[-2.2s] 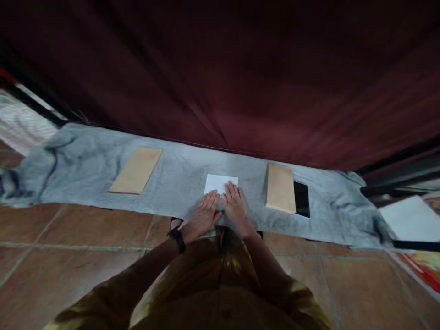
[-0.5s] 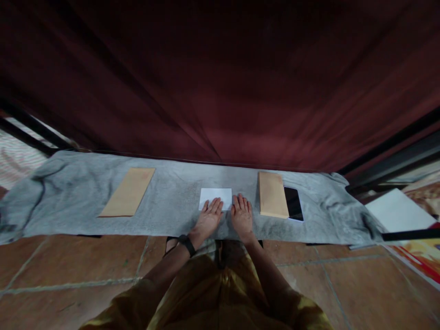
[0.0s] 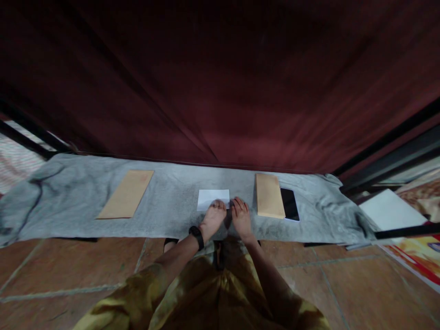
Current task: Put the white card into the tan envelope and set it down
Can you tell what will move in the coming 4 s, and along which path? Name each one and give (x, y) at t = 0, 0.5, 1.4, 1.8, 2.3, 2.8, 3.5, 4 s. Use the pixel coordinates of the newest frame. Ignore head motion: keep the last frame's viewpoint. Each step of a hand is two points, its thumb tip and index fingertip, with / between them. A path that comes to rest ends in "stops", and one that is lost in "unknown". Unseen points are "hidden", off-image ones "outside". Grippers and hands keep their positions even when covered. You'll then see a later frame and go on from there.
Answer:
white folded card: (213, 200) (219, 190) (216, 204) stops
left hand: (221, 213)/(225, 205) (211, 197)/(207, 203) (208, 213)/(204, 214) (204, 208)/(205, 204) (212, 211)/(207, 199) (205, 211)/(204, 199) (204, 212)/(205, 200) (200, 213)/(201, 202)
right hand: (234, 208)/(232, 201) (230, 207)/(227, 205) (222, 210)/(217, 203) (210, 213)/(209, 202) (219, 211)/(220, 200) (229, 210)/(232, 199) (210, 211)/(209, 200) (216, 210)/(219, 198)

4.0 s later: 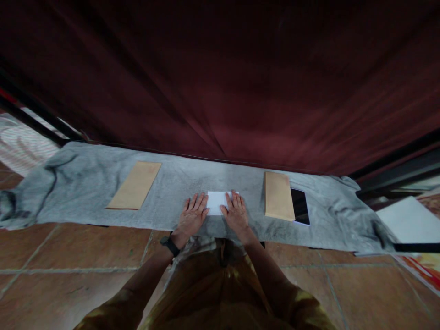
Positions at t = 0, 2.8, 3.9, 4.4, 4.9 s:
tan envelope: (135, 185) (171, 201) stops
left hand: (206, 209)/(207, 197) (184, 216)/(178, 219) (207, 230)/(209, 210) (191, 222)/(185, 196) (191, 222)/(184, 196)
right hand: (222, 207)/(227, 195) (224, 207)/(227, 196) (226, 207)/(225, 197) (195, 209)/(194, 209) (195, 207)/(195, 207)

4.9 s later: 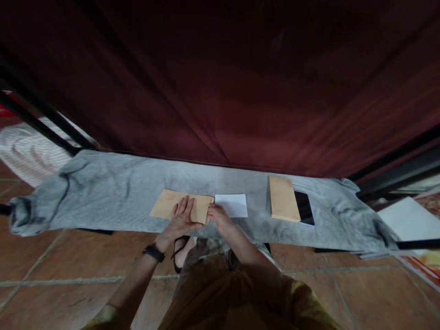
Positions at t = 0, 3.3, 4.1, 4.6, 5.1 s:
tan envelope: (182, 206) (204, 220) (201, 218) (198, 214) (195, 213)
left hand: (200, 225)/(193, 200) (200, 230)/(213, 207) (207, 231)/(218, 203) (203, 227)/(213, 199) (201, 225)/(209, 196)

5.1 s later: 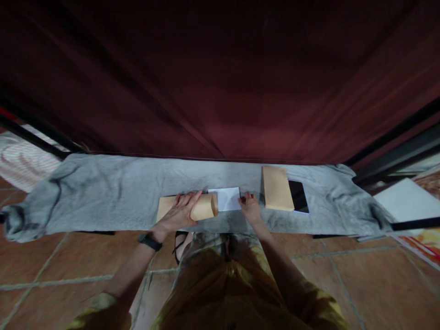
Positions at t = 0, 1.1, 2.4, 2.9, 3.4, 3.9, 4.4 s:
tan envelope: (187, 209) (187, 204) (186, 206) (187, 206) (189, 206) (196, 205) (197, 206)
left hand: (195, 221)/(201, 192) (194, 213)/(212, 197) (195, 219)/(200, 190) (196, 219)/(200, 190) (198, 218)/(204, 191) (204, 221)/(211, 192) (204, 221)/(213, 192)
right hand: (241, 200)/(243, 195) (234, 199)/(234, 198) (246, 200)/(243, 202) (241, 204)/(238, 204) unknown

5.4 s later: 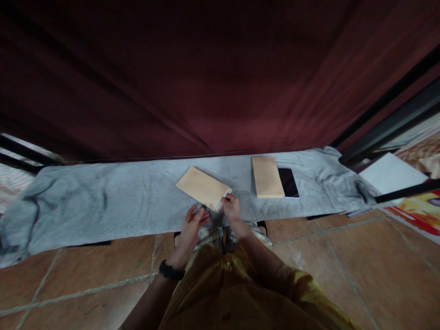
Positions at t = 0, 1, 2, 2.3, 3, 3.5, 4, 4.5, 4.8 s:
tan envelope: (203, 187) (208, 184) (214, 184) stops
left hand: (202, 208)/(200, 205) (210, 211)/(206, 200) (205, 208)/(205, 198) (205, 208)/(207, 202) (201, 212)/(208, 206) (208, 212)/(212, 207) (207, 207)/(210, 206) (209, 210)/(214, 203) (216, 217)/(220, 206)
right hand: (219, 197)/(219, 201) (228, 203)/(225, 200) (221, 207)/(217, 203) (221, 207)/(217, 203) (222, 207)/(218, 203) (222, 211)/(218, 207) (222, 204)/(220, 205) stops

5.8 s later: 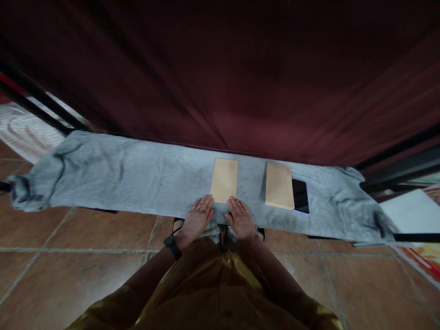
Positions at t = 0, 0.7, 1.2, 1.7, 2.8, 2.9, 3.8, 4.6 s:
left hand: (211, 211)/(215, 201) (219, 210)/(221, 198) (212, 204)/(214, 199) (216, 197)/(212, 192) (222, 204)/(216, 200) (220, 204)/(214, 199) (229, 223)/(227, 203) (219, 221)/(217, 203)
right hand: (227, 214)/(227, 202) (232, 214)/(232, 203) (221, 215)/(221, 202) (222, 212)/(220, 201) (231, 206)/(224, 209) (232, 209)/(226, 209) (227, 219)/(224, 205) (236, 213)/(236, 204)

